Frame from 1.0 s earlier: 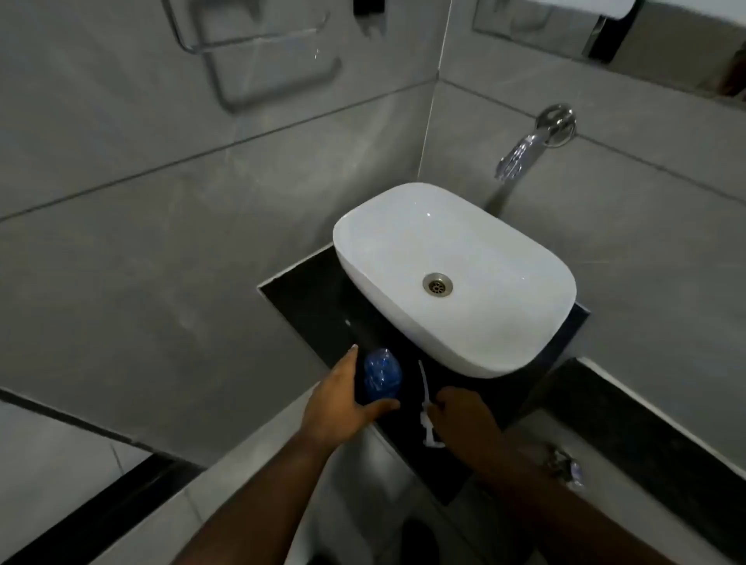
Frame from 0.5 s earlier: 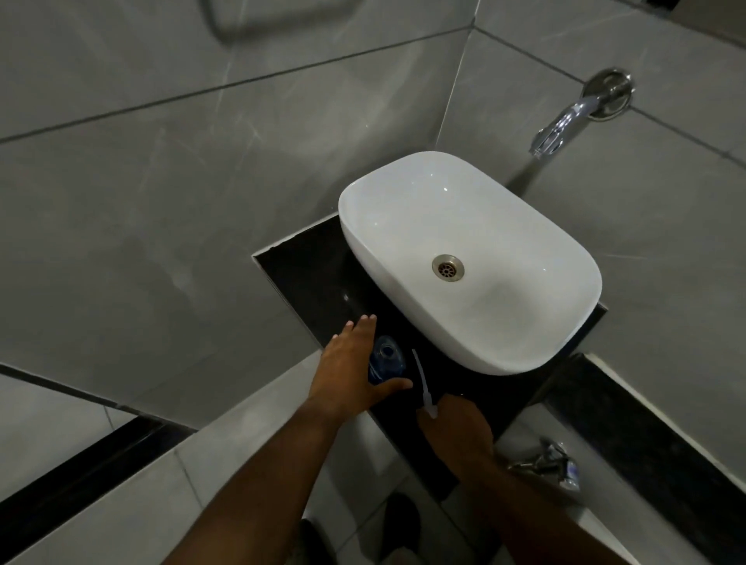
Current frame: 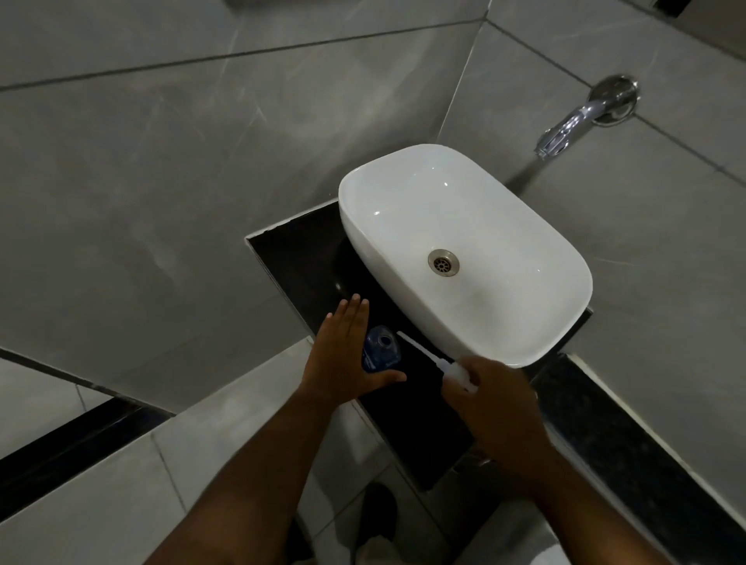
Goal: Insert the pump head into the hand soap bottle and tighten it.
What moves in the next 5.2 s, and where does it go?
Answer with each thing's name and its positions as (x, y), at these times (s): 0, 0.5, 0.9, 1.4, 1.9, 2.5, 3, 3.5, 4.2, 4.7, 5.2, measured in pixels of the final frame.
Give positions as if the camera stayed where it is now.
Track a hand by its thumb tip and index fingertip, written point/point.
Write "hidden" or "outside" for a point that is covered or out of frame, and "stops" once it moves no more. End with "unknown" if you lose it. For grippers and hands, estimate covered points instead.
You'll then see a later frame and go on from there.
white pump head with tube: (455, 372) (436, 327) (392, 331) (390, 342) (408, 347) (397, 341) (392, 344) (394, 335) stops
left hand: (405, 374)/(363, 299) (408, 374)/(369, 300) (405, 374)/(367, 295) (392, 378)/(358, 313) (414, 380)/(379, 301) (414, 373)/(389, 301) (409, 374)/(382, 302) (407, 368)/(383, 292) stops
right hand: (448, 371)/(458, 389) (424, 329)/(433, 320) (385, 340)/(391, 325) (383, 351)/(382, 335) (414, 353)/(381, 342) (386, 351)/(382, 321) (379, 341)/(386, 327) (389, 337)/(399, 333) (383, 334)/(391, 324) (378, 345)/(383, 320) (386, 357)/(378, 319)

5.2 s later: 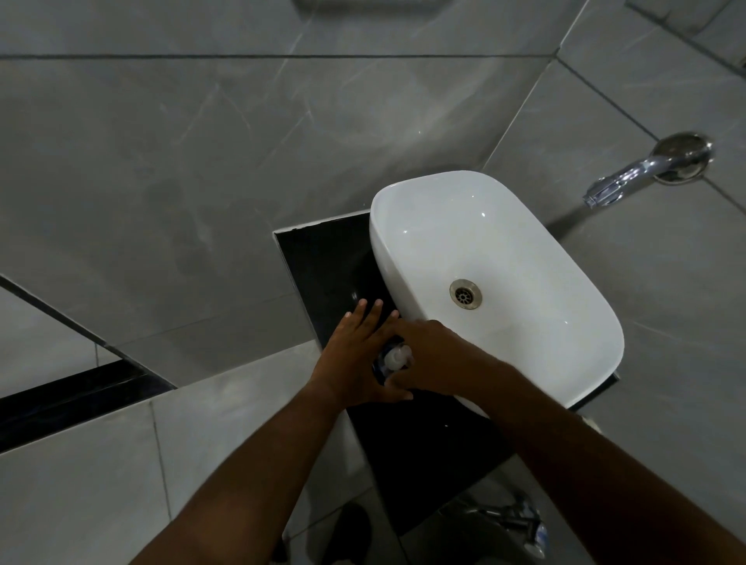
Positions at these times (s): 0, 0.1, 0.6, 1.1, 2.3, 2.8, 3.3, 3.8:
left hand: (412, 393)/(395, 310) (411, 394)/(395, 309) (411, 394)/(393, 310) (413, 395)/(393, 310) (410, 393)/(400, 311) (410, 391)/(391, 310) (411, 391)/(391, 310) (413, 405)/(375, 312)
right hand: (385, 382)/(384, 340) (392, 375)/(388, 343) (379, 357)/(393, 355) (385, 355)/(389, 341) (406, 360)/(392, 324) (407, 359)/(406, 345) (398, 354)/(392, 336) (402, 372)/(408, 328)

